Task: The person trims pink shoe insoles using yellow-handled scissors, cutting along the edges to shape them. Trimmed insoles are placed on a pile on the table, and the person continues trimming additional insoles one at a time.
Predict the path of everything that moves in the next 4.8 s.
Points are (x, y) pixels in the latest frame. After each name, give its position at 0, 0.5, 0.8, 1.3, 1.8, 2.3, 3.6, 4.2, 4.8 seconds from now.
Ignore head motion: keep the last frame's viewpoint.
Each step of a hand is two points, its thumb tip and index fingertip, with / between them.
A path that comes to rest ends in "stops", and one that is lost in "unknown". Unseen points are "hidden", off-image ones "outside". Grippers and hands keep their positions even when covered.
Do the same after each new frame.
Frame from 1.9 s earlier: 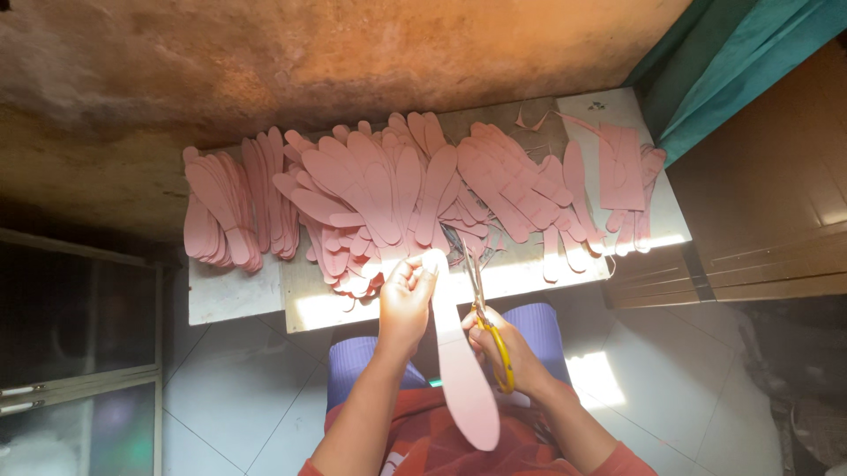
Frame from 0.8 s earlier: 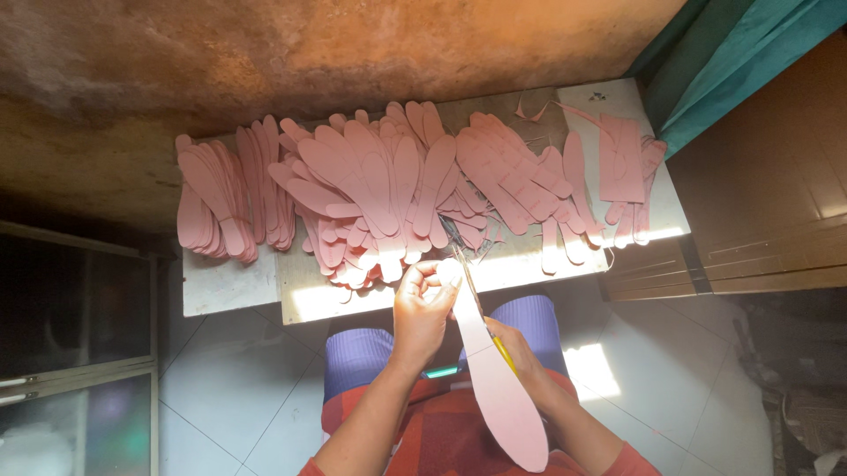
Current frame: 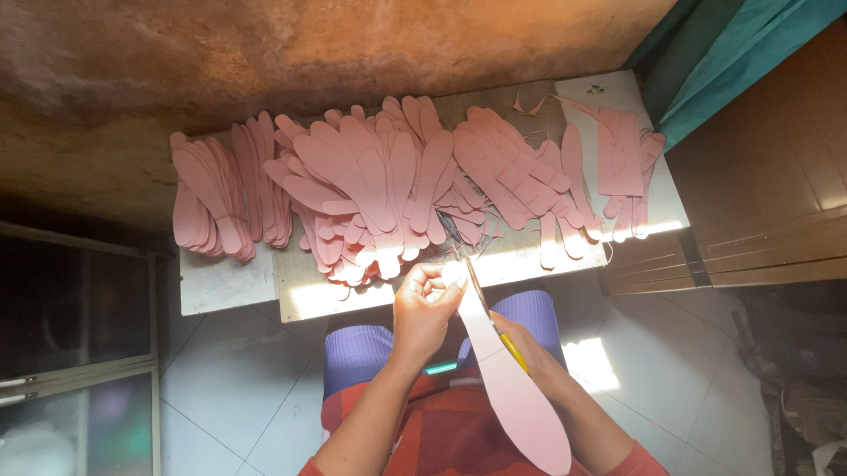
yellow-handled scissors: (491, 321) (488, 318) (492, 315) (494, 313) (495, 311) (498, 306) (493, 304) (496, 305) (498, 309)
pink shoe insole: (503, 373) (500, 371) (507, 372) (507, 373) (493, 376) (487, 372) (437, 362) (427, 365) (415, 366)
left hand: (459, 284)/(451, 274) (459, 283)/(453, 273) (464, 282)/(458, 277) (466, 281)/(459, 276) (467, 279)/(461, 275) (468, 275)/(463, 267) (471, 261)/(467, 262) (469, 269)/(470, 269) (472, 278)/(467, 279)
right hand: (481, 357)/(471, 323) (478, 341)/(466, 328) (479, 345)/(465, 313) (475, 330)/(461, 308) (488, 321)/(465, 310) (485, 312)/(474, 317) (478, 306)/(472, 285) (485, 308)/(481, 318) (485, 312)/(487, 324)

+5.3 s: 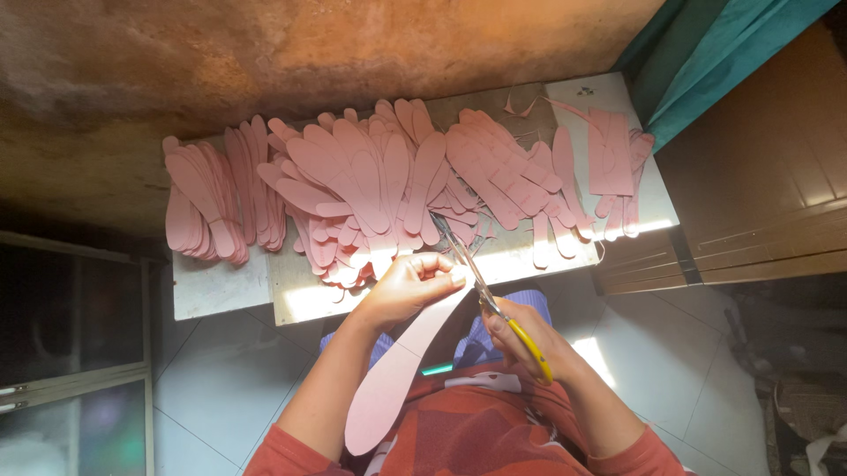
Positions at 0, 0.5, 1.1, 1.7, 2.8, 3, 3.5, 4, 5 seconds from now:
yellow-handled scissors: (494, 308) (488, 293) (489, 292) (489, 294) (491, 301) (491, 301) (490, 304) (489, 313) (521, 205)
pink shoe insole: (402, 357) (382, 280) (383, 290) (378, 283) (375, 266) (374, 264) (377, 251) (392, 240) (357, 194)
left hand: (460, 280)/(460, 283) (464, 253)/(463, 237) (461, 261)/(476, 281) (459, 261)/(462, 245) (460, 264)/(464, 272) (462, 268)/(467, 272) (459, 269)/(462, 270) (451, 299)/(453, 297) (349, 238)/(317, 208)
right hand: (491, 316)/(493, 332) (481, 288)/(465, 309) (484, 289)/(461, 289) (482, 294)/(471, 312) (485, 305)/(482, 323) (485, 305)/(482, 321) (482, 308)/(485, 327) (472, 326)/(495, 335) (502, 202)/(529, 189)

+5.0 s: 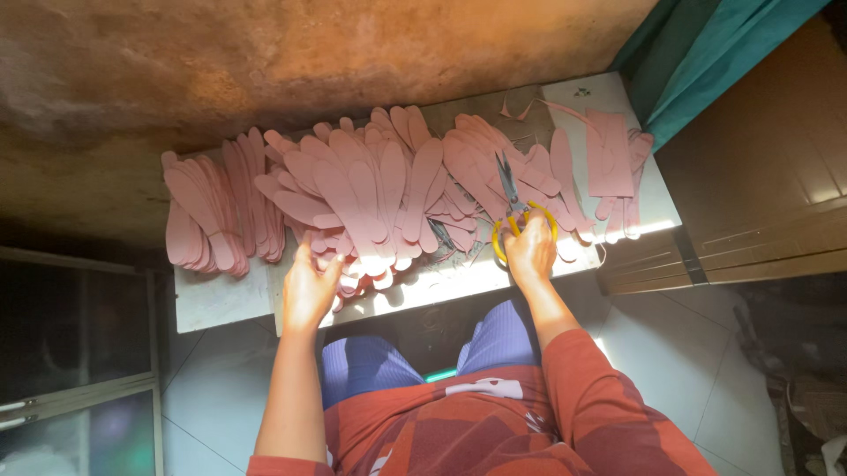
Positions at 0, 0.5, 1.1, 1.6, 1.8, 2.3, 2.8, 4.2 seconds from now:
yellow-handled scissors: (516, 213) (525, 221) (539, 297) (510, 305) (511, 305) (528, 303) (521, 309) (489, 327)
pink shoe insole: (492, 178) (507, 187) (415, 235) (417, 243) (430, 245) (442, 266) (446, 274) (480, 345)
left hand: (345, 250)/(312, 221) (463, 274)/(459, 257) (469, 259)/(468, 242) (448, 264)/(465, 251) (459, 272)/(475, 260) (407, 252)/(407, 242) (407, 251)/(410, 239) (453, 277)/(450, 255)
right hand: (497, 210)/(524, 196) (504, 218)/(523, 208) (519, 298)/(515, 296) (487, 312)/(493, 309) (482, 316)/(493, 305) (500, 314)/(511, 302) (497, 329)/(505, 317) (481, 345)/(458, 310)

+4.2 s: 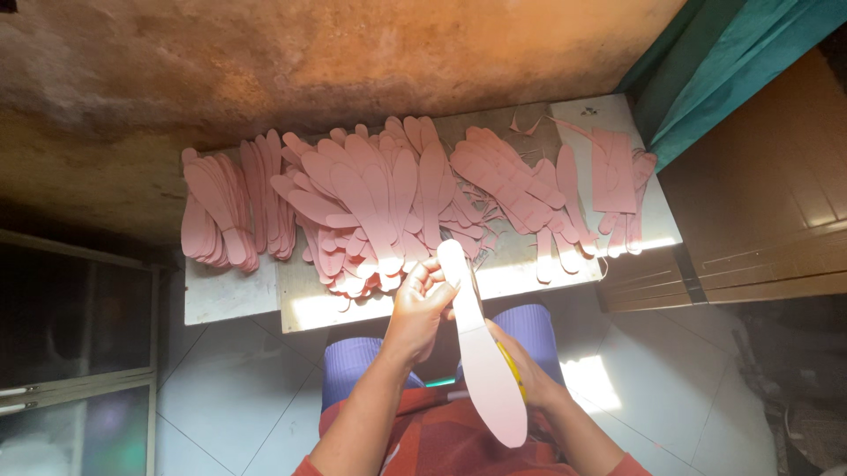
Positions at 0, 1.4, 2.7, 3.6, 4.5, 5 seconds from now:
pink shoe insole: (480, 348) (490, 357) (431, 365) (415, 375) stops
left hand: (457, 280)/(454, 259) (463, 291)/(457, 273) (444, 277)/(451, 272) (460, 293)/(463, 292) (458, 296)/(461, 300) (456, 300)/(461, 302)
right hand: (482, 347)/(460, 312) (474, 345)/(459, 323) (488, 341)/(472, 350) (492, 344)/(479, 339) (496, 346)/(484, 352) (501, 351)/(494, 355)

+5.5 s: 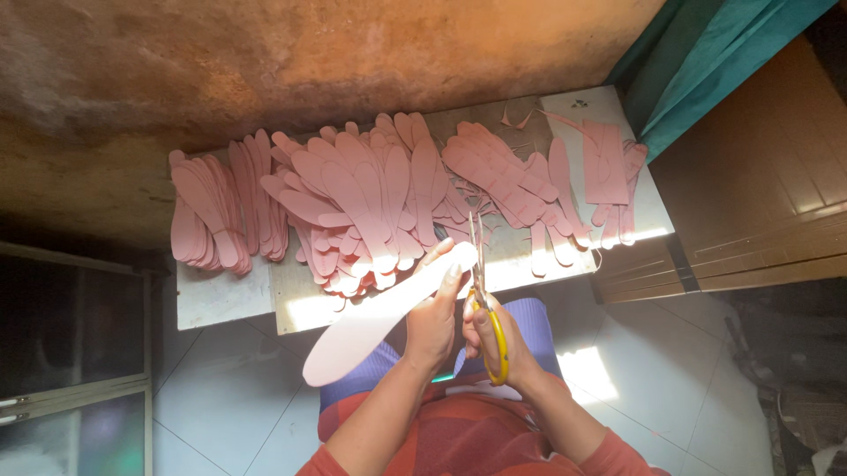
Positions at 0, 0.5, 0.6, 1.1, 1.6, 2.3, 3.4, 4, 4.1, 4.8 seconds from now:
yellow-handled scissors: (482, 300) (482, 302) (482, 302) (483, 307) (486, 308) (486, 311) (489, 320) stops
pink shoe insole: (384, 313) (388, 325) (385, 325) (379, 314) (379, 313) (374, 303) (373, 293) (378, 276) (378, 273) (380, 256)
left hand: (453, 270)/(448, 245) (453, 276)/(449, 257) (452, 280)/(447, 260) (450, 279)/(448, 259) (454, 281)/(452, 261) (450, 282)/(453, 261) (451, 285)/(449, 261) (464, 282)/(461, 278) (463, 280)/(461, 275) (463, 284)/(457, 271)
right hand: (478, 309)/(464, 319) (482, 316)/(456, 302) (480, 316)/(456, 307) (485, 320)/(468, 326) (488, 322)/(468, 326) (485, 321)/(475, 332) (486, 332)/(482, 343) (486, 327)/(467, 327) (484, 328)/(471, 332) (486, 333)/(474, 336)

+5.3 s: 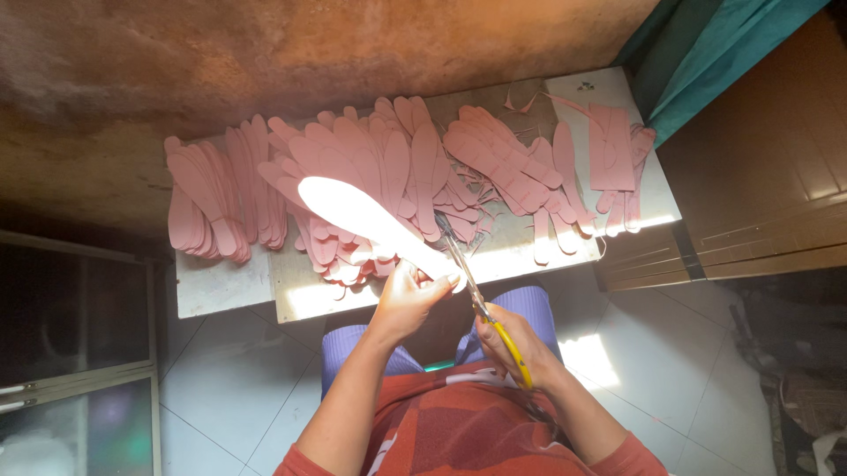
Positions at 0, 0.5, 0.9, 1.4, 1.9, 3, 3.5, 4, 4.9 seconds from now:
yellow-handled scissors: (484, 311) (494, 302) (540, 213) (534, 194) (510, 259) (495, 299) (520, 279) (530, 274) (501, 213)
pink shoe insole: (379, 231) (381, 196) (348, 182) (348, 182) hidden hidden hidden hidden hidden
pink shoe insole: hidden hidden (509, 172) (502, 162) (416, 223) (376, 290) (387, 285) (397, 280) (401, 176)
left hand: (456, 276)/(457, 267) (440, 263)/(435, 253) (382, 227)/(333, 195) (445, 305)/(440, 282) (463, 271)/(464, 257) (443, 272)/(446, 251) (455, 279)/(461, 277) (467, 287)/(470, 274) (438, 285)/(436, 266)
right hand: (481, 323)/(484, 338) (476, 307)/(481, 318) (517, 211)/(542, 197) (521, 188)/(539, 176) (477, 292)/(495, 276) (490, 311)/(469, 302) (494, 294)/(493, 284) (494, 294)/(505, 285) (473, 211)/(490, 215)

